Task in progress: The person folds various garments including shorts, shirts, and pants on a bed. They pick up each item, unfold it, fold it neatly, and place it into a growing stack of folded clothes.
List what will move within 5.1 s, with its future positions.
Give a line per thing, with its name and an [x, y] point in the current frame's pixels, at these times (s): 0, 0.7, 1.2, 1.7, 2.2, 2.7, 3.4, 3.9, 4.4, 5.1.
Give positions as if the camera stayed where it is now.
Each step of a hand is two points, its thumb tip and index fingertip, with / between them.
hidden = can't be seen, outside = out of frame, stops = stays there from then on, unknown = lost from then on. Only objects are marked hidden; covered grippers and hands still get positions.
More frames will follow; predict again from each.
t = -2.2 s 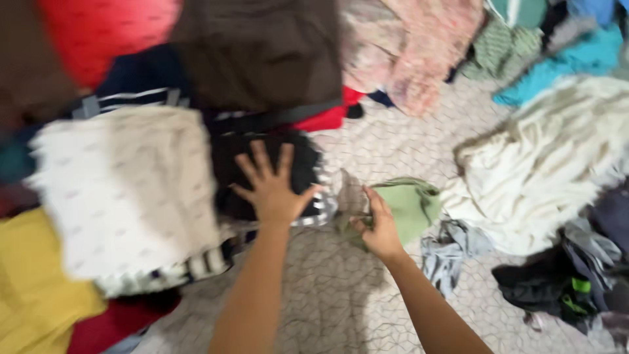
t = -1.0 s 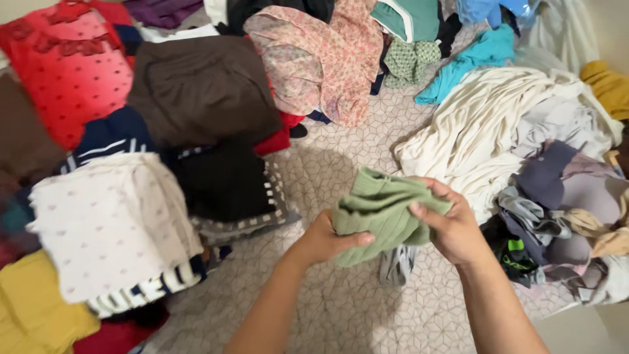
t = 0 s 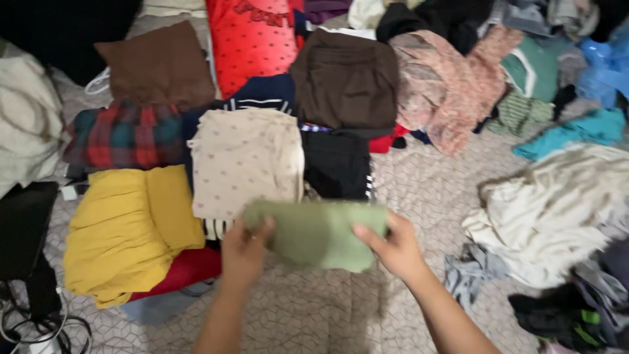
light green folded garment: [314, 234] [231, 152] [248, 166] stops
small light gray garment: [470, 273] [470, 273] [470, 273] [528, 273] outside outside outside hidden hidden hidden
large cream cloth: [550, 211] [550, 211] [550, 211] [550, 211] [550, 218] [627, 204] outside outside outside outside
white shirt with red trim: outside outside outside outside outside outside outside outside outside [559, 272]
left hand: [269, 219]/[266, 202] [272, 163]/[244, 130] [428, 330]/[422, 296] [446, 310]/[438, 289] [503, 224]/[456, 220] [561, 207]/[547, 195] [569, 232]/[552, 217] outside outside [529, 220]/[533, 217]
right hand: [358, 230]/[356, 217] [317, 170]/[336, 145] [474, 308]/[503, 304] [495, 289]/[501, 280] outside outside outside unknown

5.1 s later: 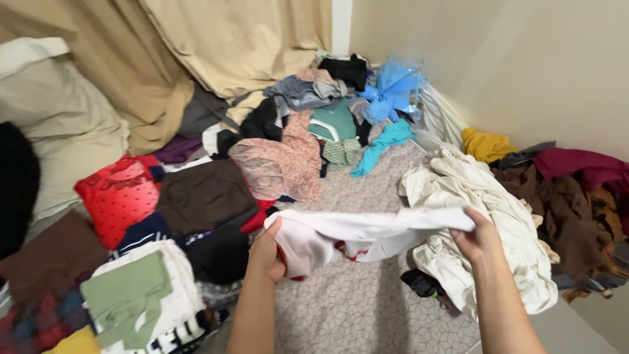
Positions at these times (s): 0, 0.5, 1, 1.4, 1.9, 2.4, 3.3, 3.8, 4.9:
white shirt with red trim: [364, 234] [356, 274] [386, 297] outside [377, 258] [367, 296] outside outside [544, 164]
maroon T-shirt: [585, 169] [585, 169] [585, 169] [585, 169] [585, 169] [585, 169] [585, 169] [585, 169] outside
left hand: [281, 217]/[291, 214] [321, 215]/[335, 210] [262, 262]/[268, 249] [320, 287]/[318, 272] [355, 290]/[353, 261] [366, 262]/[371, 266] [518, 248]/[510, 249] [504, 254]/[497, 253] [510, 168]/[496, 166]
right hand: [469, 207]/[462, 204] [374, 289]/[383, 270] [492, 207]/[486, 204] [498, 207]/[482, 201] [417, 226]/[385, 218] [378, 295]/[386, 264] outside [609, 237]/[620, 227] outside

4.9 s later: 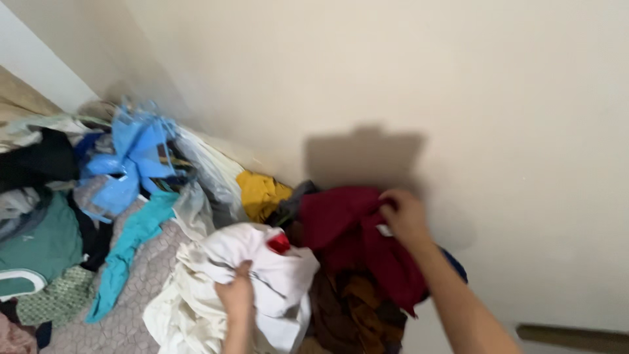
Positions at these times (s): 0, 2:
white shirt with red trim: [260, 275] [276, 337]
right hand: [387, 209]/[386, 199] outside

